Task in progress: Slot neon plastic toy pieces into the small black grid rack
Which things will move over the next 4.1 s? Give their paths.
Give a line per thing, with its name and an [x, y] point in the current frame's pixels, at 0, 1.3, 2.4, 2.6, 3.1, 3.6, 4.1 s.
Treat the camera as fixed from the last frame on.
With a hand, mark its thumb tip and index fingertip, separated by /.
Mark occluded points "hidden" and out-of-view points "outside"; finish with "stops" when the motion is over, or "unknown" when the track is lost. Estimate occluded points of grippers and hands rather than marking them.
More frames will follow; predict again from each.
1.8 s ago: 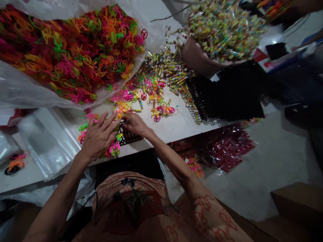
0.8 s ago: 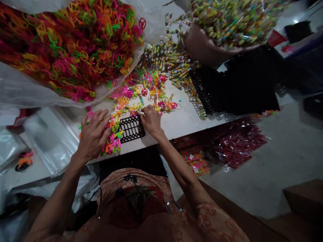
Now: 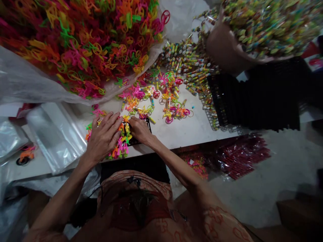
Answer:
lime and pink toy bicycle: [144, 112] [147, 114] [137, 143] [136, 145] [130, 139] hidden hidden
yellow and orange toy bicycle: hidden hidden [133, 110] [133, 110] [133, 110] [137, 109] [152, 120]
left hand: [119, 132]/[125, 116] [126, 139]/[128, 130] [126, 139]/[131, 126] [128, 140]/[131, 126] [131, 142]/[132, 126] [130, 143]/[138, 133] [128, 142]/[134, 136]
right hand: [130, 127]/[127, 127] [155, 118]/[152, 117] [129, 142]/[130, 146] [130, 144]/[131, 148] [131, 143]/[129, 141] [142, 111]/[138, 110] [148, 126]/[148, 124]

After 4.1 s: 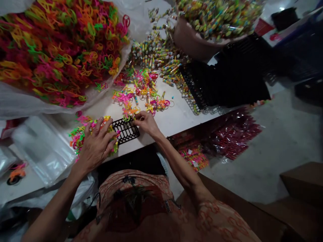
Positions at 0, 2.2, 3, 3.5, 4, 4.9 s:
pink and lime toy bicycle: hidden [112, 109] [127, 133] [124, 134] [140, 129] [139, 121]
left hand: [112, 140]/[118, 134] [115, 139]/[121, 132] [114, 137]/[118, 134] [119, 138]/[124, 126] [108, 137]/[114, 125] [111, 141]/[116, 130]
right hand: [132, 123]/[132, 121] [117, 112]/[117, 110] [122, 138]/[124, 137] [126, 134]/[123, 133] [138, 132]/[139, 133] [120, 142]/[122, 141]

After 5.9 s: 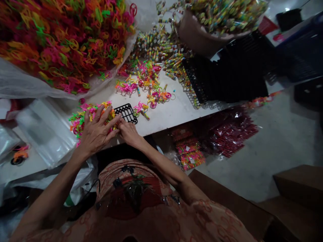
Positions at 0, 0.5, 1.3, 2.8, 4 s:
pink and lime toy bicycle: [141, 110] [143, 109] [123, 123] hidden hidden
pink and green toy bicycle: hidden hidden hidden [136, 90] [136, 103]
left hand: [117, 128]/[121, 115] [115, 125]/[121, 112] [116, 123]/[121, 114] [116, 118]/[119, 108] [118, 123]/[121, 106]
right hand: [117, 129]/[114, 127] [145, 114]/[144, 112] [121, 125]/[120, 126] [143, 95]/[140, 88] [119, 118]/[115, 112]

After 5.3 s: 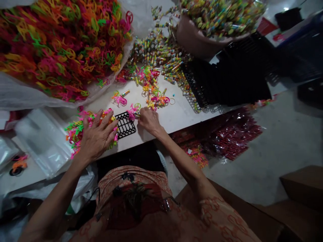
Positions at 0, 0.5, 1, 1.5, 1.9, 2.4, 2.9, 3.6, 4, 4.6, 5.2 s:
pink and green toy bicycle: [134, 112] [131, 123] [123, 132] [117, 134] [117, 134] [117, 134] [117, 134] [117, 134] [117, 134] [117, 134] hidden
pink and orange toy bicycle: [120, 99] [120, 99] [120, 99] [119, 97] [125, 97] [118, 106] [127, 100] [129, 105] [120, 110] hidden hidden
left hand: [115, 131]/[120, 121] [115, 131]/[121, 119] [117, 131]/[121, 119] [116, 130]/[118, 117] [116, 124]/[117, 111] [117, 125]/[116, 107] [117, 125]/[113, 105] [114, 109]/[117, 99] [116, 118]/[118, 106] [120, 122]/[122, 108] [121, 129]/[125, 115]
right hand: [140, 119]/[137, 116] [126, 131]/[129, 128] [123, 136]/[121, 134] [129, 105]/[125, 107] [131, 107]/[130, 105] [120, 117]/[118, 118] [127, 111]/[126, 115] [125, 117]/[129, 116] [118, 117]/[118, 117] [155, 104]/[151, 102] [156, 106]/[152, 105]

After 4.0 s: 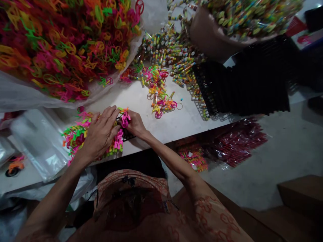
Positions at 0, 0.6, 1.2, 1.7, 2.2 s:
magenta and yellow toy bicycle: [158, 110] [161, 110] [155, 109] [139, 128] [124, 137]
left hand: [119, 126]/[122, 111] [123, 131]/[125, 114] [123, 137]/[128, 122] [122, 137]/[127, 121] [119, 137]/[125, 120]
right hand: [120, 120]/[120, 120] [161, 109]/[157, 107] [162, 112]/[158, 109] [138, 132]/[140, 130] [126, 138]/[123, 137]

